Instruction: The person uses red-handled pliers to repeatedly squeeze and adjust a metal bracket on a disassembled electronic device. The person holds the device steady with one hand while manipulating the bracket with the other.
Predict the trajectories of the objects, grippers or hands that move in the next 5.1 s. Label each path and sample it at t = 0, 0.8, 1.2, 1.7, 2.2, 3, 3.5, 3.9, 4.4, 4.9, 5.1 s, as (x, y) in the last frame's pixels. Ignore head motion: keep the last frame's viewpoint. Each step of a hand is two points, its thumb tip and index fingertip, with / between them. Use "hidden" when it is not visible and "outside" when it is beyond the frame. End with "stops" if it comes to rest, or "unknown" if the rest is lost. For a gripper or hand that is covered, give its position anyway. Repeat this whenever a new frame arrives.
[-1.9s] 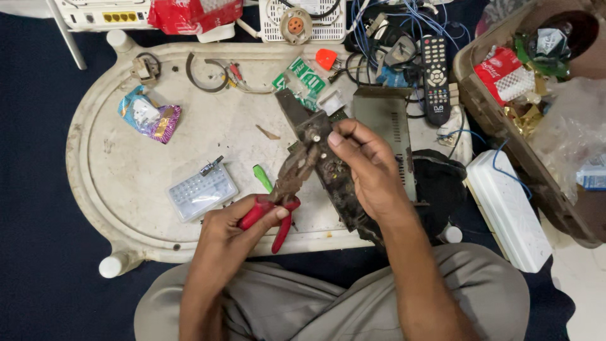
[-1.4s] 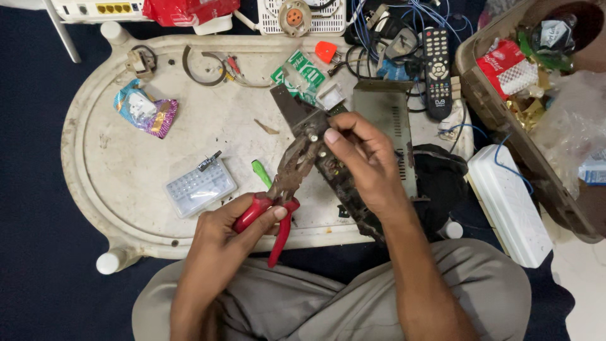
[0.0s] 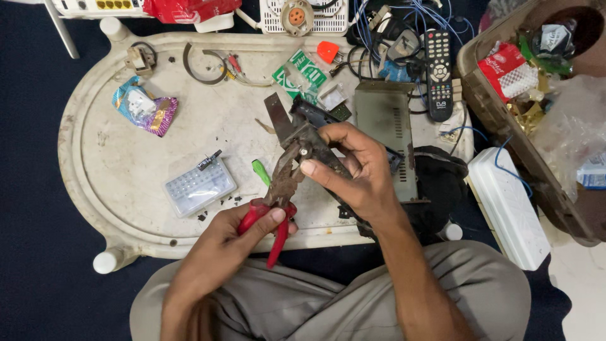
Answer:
red-handled pliers: (276, 202) (283, 209) (279, 206) (278, 209) (269, 240) (250, 252) (246, 257) (265, 257) (261, 261) (253, 267) (247, 270)
open metal device chassis: (322, 161) (324, 161) (318, 159) (306, 159) (322, 171) (330, 160) (325, 156) (323, 151) (325, 154) (330, 152) (331, 152)
left hand: (275, 214)/(286, 222) (284, 219)/(297, 223) (283, 218)/(295, 225) (281, 222)/(294, 218) (274, 257)/(286, 240) (251, 276)/(263, 261) (249, 278)/(261, 262) (269, 276)/(284, 258) (267, 285)/(279, 267) (255, 290)/(266, 271) (249, 295)/(261, 273)
right hand: (307, 169)/(314, 149) (311, 169)/(316, 150) (321, 174)/(318, 136) (296, 175)/(301, 124) (303, 197)/(302, 145) (307, 199)/(293, 157) (306, 194)/(282, 160) (303, 191)/(283, 157) (305, 194)/(285, 160) (308, 200)/(295, 164) (309, 197)/(294, 167)

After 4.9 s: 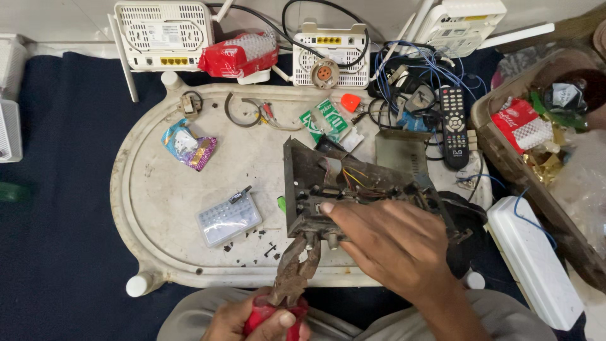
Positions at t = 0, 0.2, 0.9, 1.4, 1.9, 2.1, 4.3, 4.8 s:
red-handled pliers: (285, 296) (280, 298) (296, 296) (310, 300) (318, 301) (318, 299) hidden hidden
open metal device chassis: (362, 193) (363, 194) (366, 194) (367, 187) (369, 183) (369, 183) (348, 185) (324, 191)
left hand: (286, 318)/(296, 301) (281, 321)/(291, 302) (300, 323)/(309, 310) (320, 326)/(331, 322) stops
right hand: (341, 232)/(335, 201) (343, 230)/(333, 203) (342, 221)/(329, 204) (350, 215)/(339, 209) (337, 218)/(341, 221) (336, 214)/(340, 219) (338, 224)/(343, 213) (315, 225)/(325, 205)

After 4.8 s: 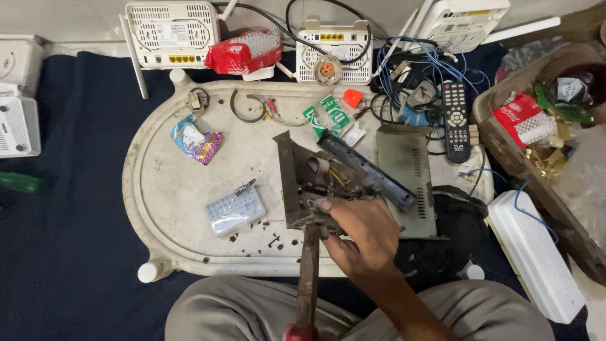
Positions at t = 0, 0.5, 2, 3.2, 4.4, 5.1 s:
red-handled pliers: hidden (313, 282) (303, 254) (298, 256) (323, 290) (299, 275)
open metal device chassis: (329, 188) (327, 181) (373, 169) (356, 164) (342, 155) (358, 149)
right hand: (320, 222)/(329, 202) (324, 205)/(335, 177) (348, 187)/(341, 177) (336, 198)/(341, 176) (330, 197)/(357, 177) (340, 191)/(357, 177)

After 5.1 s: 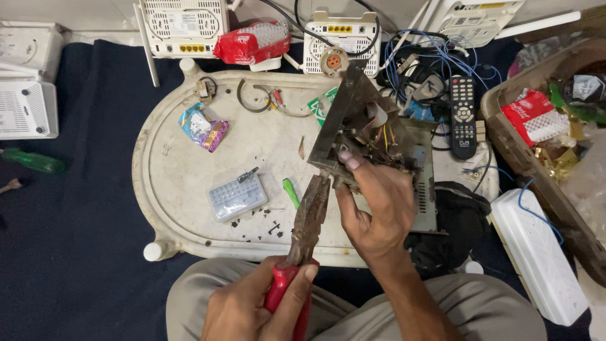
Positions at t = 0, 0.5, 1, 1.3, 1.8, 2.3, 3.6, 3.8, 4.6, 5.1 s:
red-handled pliers: (298, 258) (292, 252) (293, 253) (299, 256) (321, 271) (326, 274) (293, 257) (303, 258) (297, 259) (295, 252)
left hand: (307, 275)/(298, 264) (299, 274)/(289, 269) (303, 274)/(294, 272) (302, 274)/(311, 285) (307, 289)/(334, 309) (336, 294)/(340, 289) (300, 275)/(290, 273) (300, 273)/(312, 290) (306, 277)/(287, 259) (302, 272)/(287, 273)
right hand: (343, 178)/(357, 163) (340, 177)/(352, 168) (340, 180)/(352, 169) (345, 178)/(358, 169) (341, 183)/(371, 172) (338, 183)/(367, 168) (336, 179)/(352, 170) (343, 179)/(355, 169) (337, 181)/(357, 159) (342, 174)/(358, 155)

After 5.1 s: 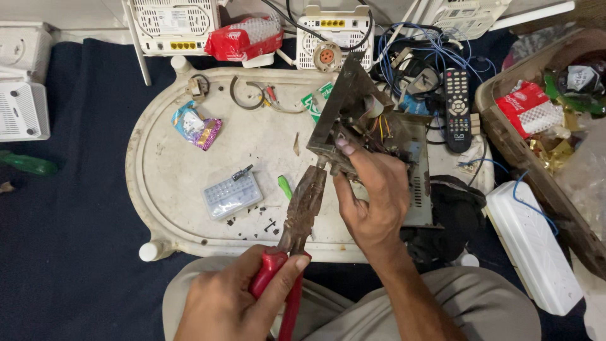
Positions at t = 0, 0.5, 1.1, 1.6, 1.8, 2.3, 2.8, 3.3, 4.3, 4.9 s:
red-handled pliers: (290, 247) (287, 241) (293, 235) (306, 238) (317, 240) (289, 238) (282, 237) (280, 234) (274, 229) (276, 230)
open metal device chassis: (355, 121) (356, 123) (349, 127) (327, 133) (324, 138) (325, 139) (328, 139) stops
left hand: (296, 267)/(282, 269) (295, 257)/(281, 259) (299, 246)/(300, 262) (290, 243)/(327, 262) (310, 252)/(340, 264) (298, 254)/(289, 262) (288, 255)/(272, 271) (287, 253)/(273, 261) (281, 247)/(263, 253) (278, 255)/(266, 259)
right hand: (335, 168)/(350, 148) (331, 170)/(342, 153) (332, 171)/(341, 152) (323, 175)/(338, 153) (316, 180)/(339, 154) (317, 182)/(336, 155) (315, 181)/(330, 158) (315, 180)/(329, 155) (314, 180)/(329, 155) (316, 183)/(330, 160)

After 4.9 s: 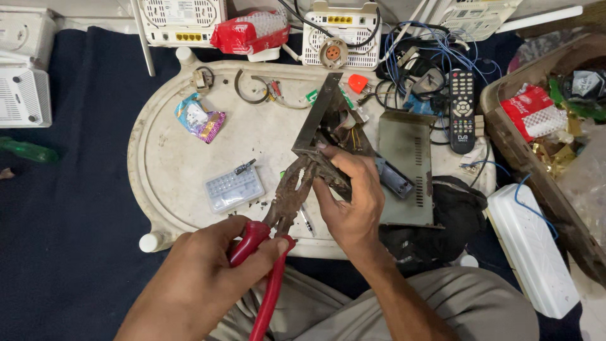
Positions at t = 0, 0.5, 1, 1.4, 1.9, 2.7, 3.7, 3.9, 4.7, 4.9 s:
red-handled pliers: (275, 225) (278, 230) (280, 241) (315, 248) (323, 237) (302, 233) (299, 233) (296, 229) (304, 224) (309, 227)
open metal device chassis: (332, 134) (335, 133) (334, 135) (332, 138) (329, 144) (326, 146) (323, 145) (320, 145) (327, 144) (328, 143)
left hand: (277, 250)/(264, 255) (288, 249)/(289, 250) (279, 249)/(295, 258) (312, 264)/(336, 276) (307, 248)/(337, 249) (275, 237)/(302, 265) (308, 256)/(308, 261) (306, 255)/(306, 260) (306, 235)/(310, 250) (300, 239)/(317, 252)
right hand: (316, 179)/(331, 156) (319, 177)/(336, 156) (318, 178)/(335, 164) (312, 181)/(345, 164) (300, 178)/(337, 154) (304, 181)/(331, 157) (304, 179)/(328, 157) (305, 179)/(328, 158) (311, 177)/(333, 158) (311, 178)/(335, 157)

